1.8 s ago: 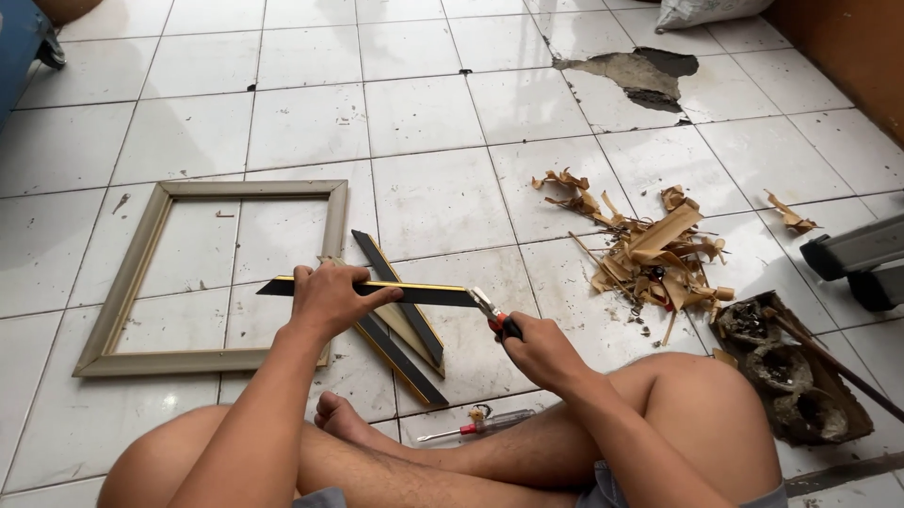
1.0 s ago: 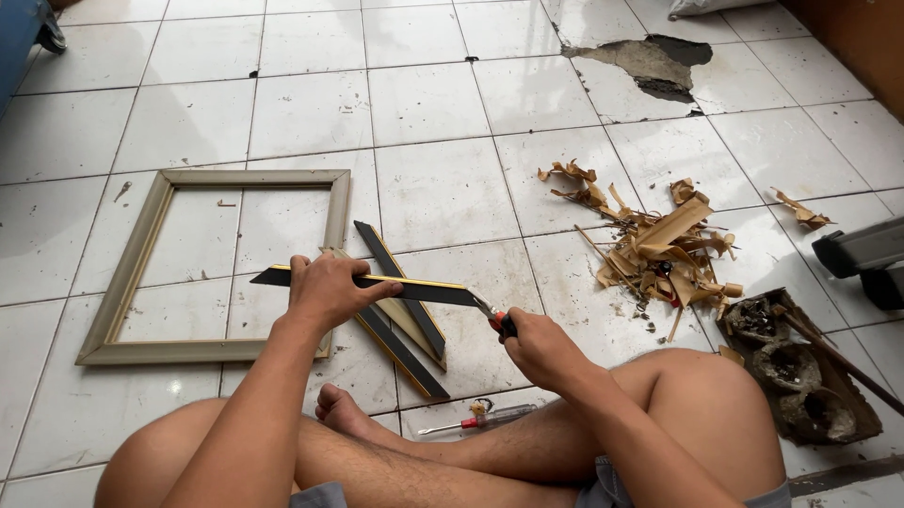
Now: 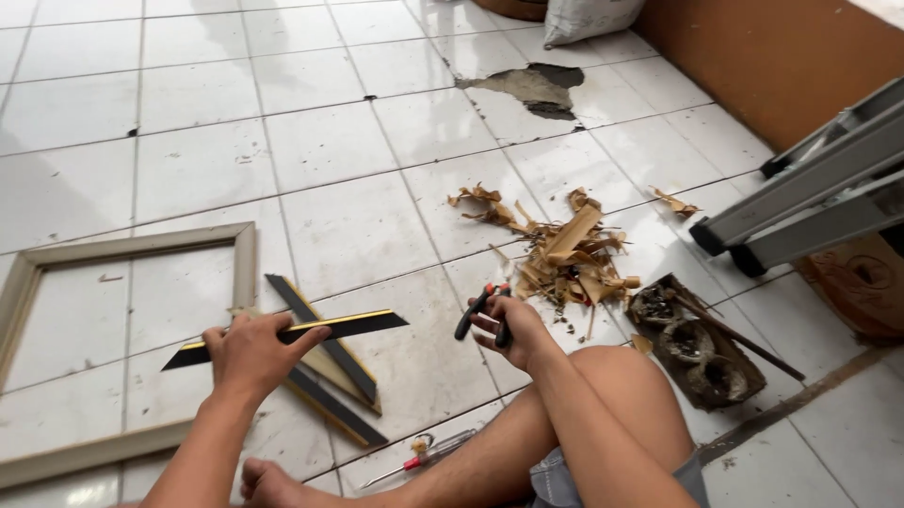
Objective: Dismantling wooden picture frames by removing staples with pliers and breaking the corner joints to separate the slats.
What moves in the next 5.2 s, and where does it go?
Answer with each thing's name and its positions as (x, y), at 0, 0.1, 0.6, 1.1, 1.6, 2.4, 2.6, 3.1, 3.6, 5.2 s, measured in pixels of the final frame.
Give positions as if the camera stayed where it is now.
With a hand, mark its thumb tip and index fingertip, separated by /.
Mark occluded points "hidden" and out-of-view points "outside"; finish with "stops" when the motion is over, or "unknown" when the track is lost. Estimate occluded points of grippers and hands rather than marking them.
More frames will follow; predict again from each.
pliers with black and red handles: (489, 303) (466, 309) (426, 344) (432, 340) (430, 353) (503, 301) (481, 308) (476, 326) stops
black slat with gold edge: (288, 336) (288, 337) (279, 336) (278, 335) (283, 335) (306, 334) (297, 369) (326, 348) (342, 343) hidden
bunch of black and beige slats: (325, 364) (325, 364) (325, 364) (325, 364) (325, 364) (325, 364) (325, 364) (313, 353) (347, 345) outside
left hand: (328, 327)/(290, 349) (323, 329)/(286, 347) (319, 325)/(281, 345) (317, 325)/(280, 345) (318, 325)/(283, 346) (313, 344)/(302, 341) (311, 374)/(287, 378) (362, 366)/(306, 334) (365, 369)/(336, 351) outside
right hand: (494, 316)/(492, 300) (470, 331)/(461, 324) (440, 366)/(437, 373) (444, 365)/(440, 369) (434, 365)/(424, 371) (499, 305)/(502, 302) (475, 329)/(486, 315) (423, 359)/(423, 342) (424, 357)/(418, 350) (358, 465)/(355, 465)

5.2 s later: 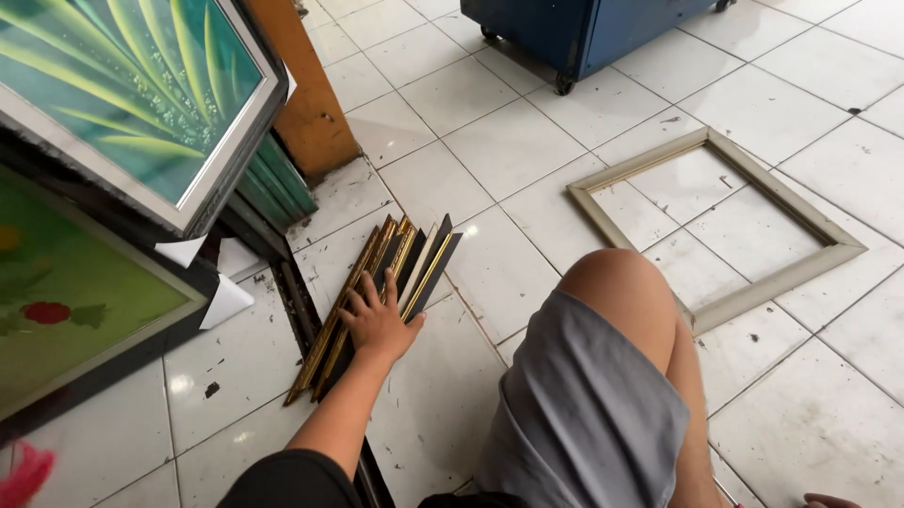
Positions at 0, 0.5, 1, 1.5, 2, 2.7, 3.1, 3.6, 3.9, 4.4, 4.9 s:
bunch of black and beige slats: (418, 279) (421, 261) (438, 281) (438, 281) (438, 281) (438, 281) hidden hidden hidden hidden hidden
gold picture frame with beige back: (713, 223) (713, 223) (713, 223) (713, 223) (706, 224) outside outside outside outside hidden hidden
gold frame slat: hidden hidden hidden hidden hidden hidden hidden hidden hidden (818, 371) (892, 376)
left hand: (420, 314)/(387, 273) (434, 303)/(407, 261) (619, 231)/(601, 195) (822, 350)/(813, 289) (784, 331)/(772, 302) outside (875, 414)/(896, 440) (866, 433)/outside (873, 429)/outside (841, 390)/(802, 389) outside

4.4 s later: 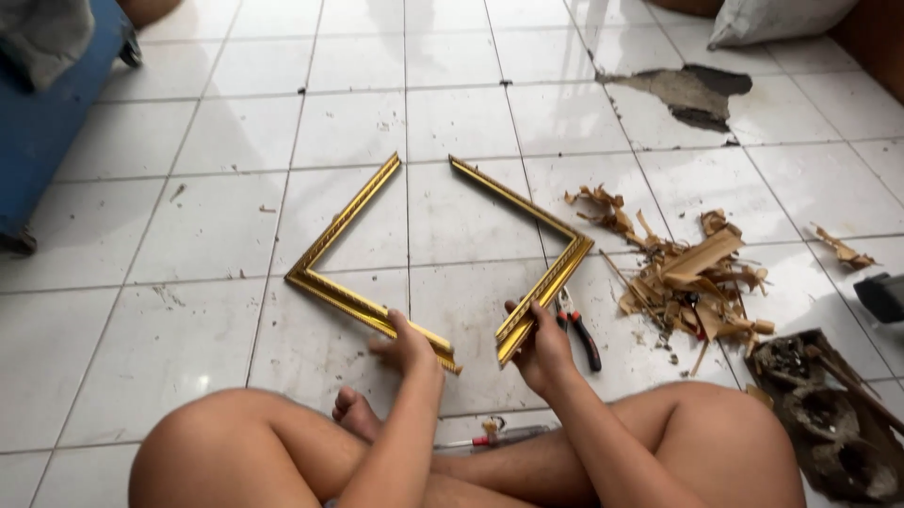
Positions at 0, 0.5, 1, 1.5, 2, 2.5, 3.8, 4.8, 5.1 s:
gold frame slat: (544, 298) (514, 288) (406, 275) (423, 314) (475, 303) stops
gold frame slat: (517, 200) (525, 202) (536, 238) (544, 282) (503, 289) (502, 285) (510, 287) stops
gold frame slat: (347, 216) (346, 214) (346, 214) (346, 214) (346, 214) (343, 223) (421, 300) (394, 305) (394, 305)
gold frame slat: (373, 319) (367, 322) (367, 322) (367, 322) (367, 322) (367, 331) (536, 307) (503, 321) (472, 313)
left hand: (393, 318)/(384, 333) (459, 314)/(475, 305) (378, 272)/(394, 269) (405, 309)/(447, 318) (471, 326)/(467, 315) (398, 356)/(404, 328) (414, 312)/(449, 317) (478, 321)/(495, 307) (487, 320)/(497, 295)
right hand: (540, 306)/(525, 305) (510, 299)/(494, 300) (527, 301)/(512, 296) (545, 299)/(521, 306) (515, 316)/(515, 315) (523, 331)/(527, 316) (546, 295)/(520, 302) (565, 287)/(528, 305) (565, 346)/(581, 337)

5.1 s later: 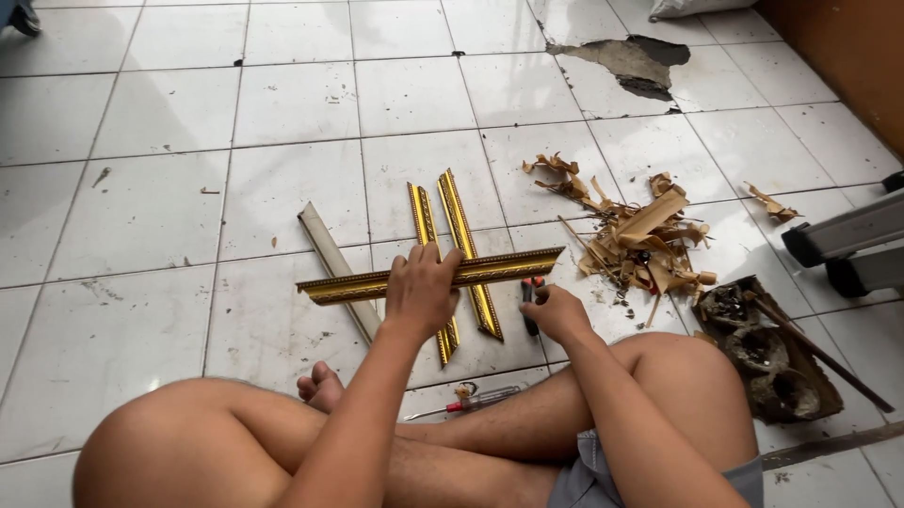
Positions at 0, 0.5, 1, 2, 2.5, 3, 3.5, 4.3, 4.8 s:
pliers with black and red handles: (533, 296) (535, 269) (495, 280) (496, 283) (494, 282) (499, 282) (505, 286) (516, 284) (504, 278)
gold frame slat: (431, 277) (386, 315) (396, 307) (403, 303) (406, 299) (406, 304) (416, 313) (407, 314) (416, 305)
left hand: (447, 285)/(455, 260) (437, 309)/(431, 281) (439, 289)/(429, 264) (446, 284)/(435, 260) (447, 283)/(438, 261) (450, 285)/(440, 262) (464, 290)/(452, 269) (449, 288)/(438, 274) (454, 285)/(445, 264)
right hand: (524, 305)/(538, 296) (529, 289)/(536, 291) (493, 281)/(491, 297) (489, 285)/(491, 299) (489, 287)/(487, 293) (496, 294)/(496, 302) (503, 296)/(501, 302) (510, 296)/(503, 299) (497, 281)/(496, 295)

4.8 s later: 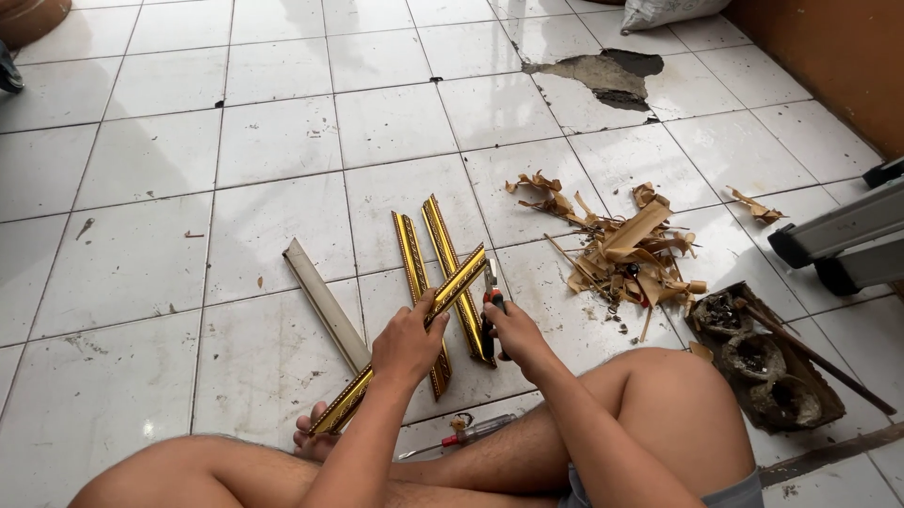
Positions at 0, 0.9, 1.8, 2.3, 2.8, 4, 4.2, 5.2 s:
pliers with black and red handles: (493, 302) (495, 305) (505, 305) (494, 308) (455, 326) (459, 315) (460, 317) (485, 317)
gold frame slat: (401, 340) (398, 338) (399, 344) (317, 316) (303, 303) (315, 303) (319, 304) (329, 323)
left hand: (441, 314)/(432, 293) (444, 314)/(433, 288) (440, 315)/(430, 298) (387, 308)/(375, 286) (355, 310)/(353, 281) (362, 302)/(360, 276) (370, 302)/(368, 276) (381, 309)/(376, 297)
right hand: (486, 305)/(486, 320) (490, 317)/(491, 317) (503, 308)/(496, 307) (483, 315)/(485, 325) (461, 348)/(466, 353) (452, 330)/(458, 317) (455, 334)/(453, 328) (484, 329)/(463, 316)

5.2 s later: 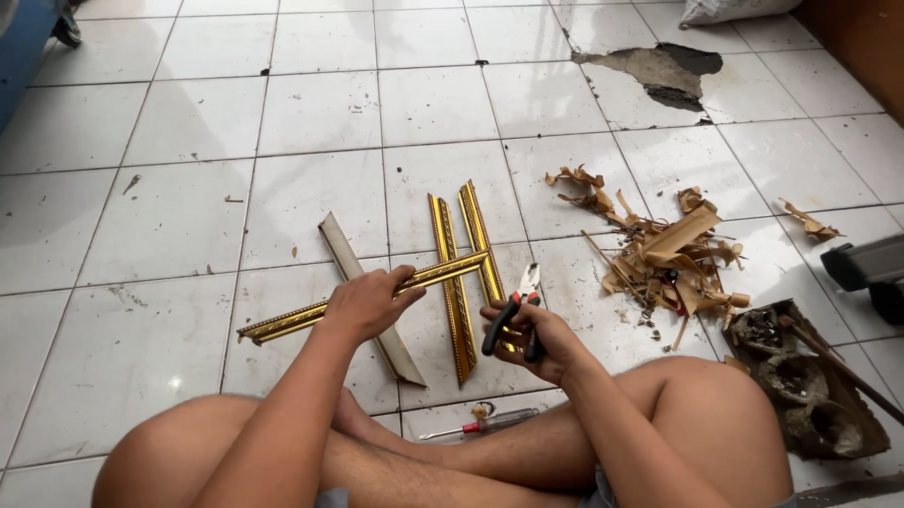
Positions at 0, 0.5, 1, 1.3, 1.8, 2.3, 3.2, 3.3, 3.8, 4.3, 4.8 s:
pliers with black and red handles: (520, 306) (567, 297) (518, 309) (526, 308) (486, 320) (477, 320) (463, 330) (463, 326) (462, 327) (501, 311) (509, 313)
gold frame slat: (366, 298) (371, 291) (384, 295) (381, 241) (318, 265) (354, 268) (328, 260) (327, 260) (332, 272) (340, 271) (344, 265)
left hand: (418, 288)/(412, 277) (427, 288)/(422, 269) (434, 292)/(430, 272) (394, 246)/(383, 229) (299, 235)/(284, 262) (355, 249)/(309, 270) (341, 245)/(309, 253) (339, 241)/(327, 252) (358, 249)/(347, 263) (363, 252)/(346, 260) (373, 248)/(353, 255)
right hand: (518, 318)/(496, 304) (568, 301)/(565, 295) (510, 316)/(502, 308) (517, 318)/(512, 305) (491, 352)/(473, 331) (472, 347)/(476, 319) (461, 354)/(458, 332) (466, 353)/(458, 334) (463, 353)/(466, 350) (498, 321)/(479, 306) (503, 330)/(487, 308)

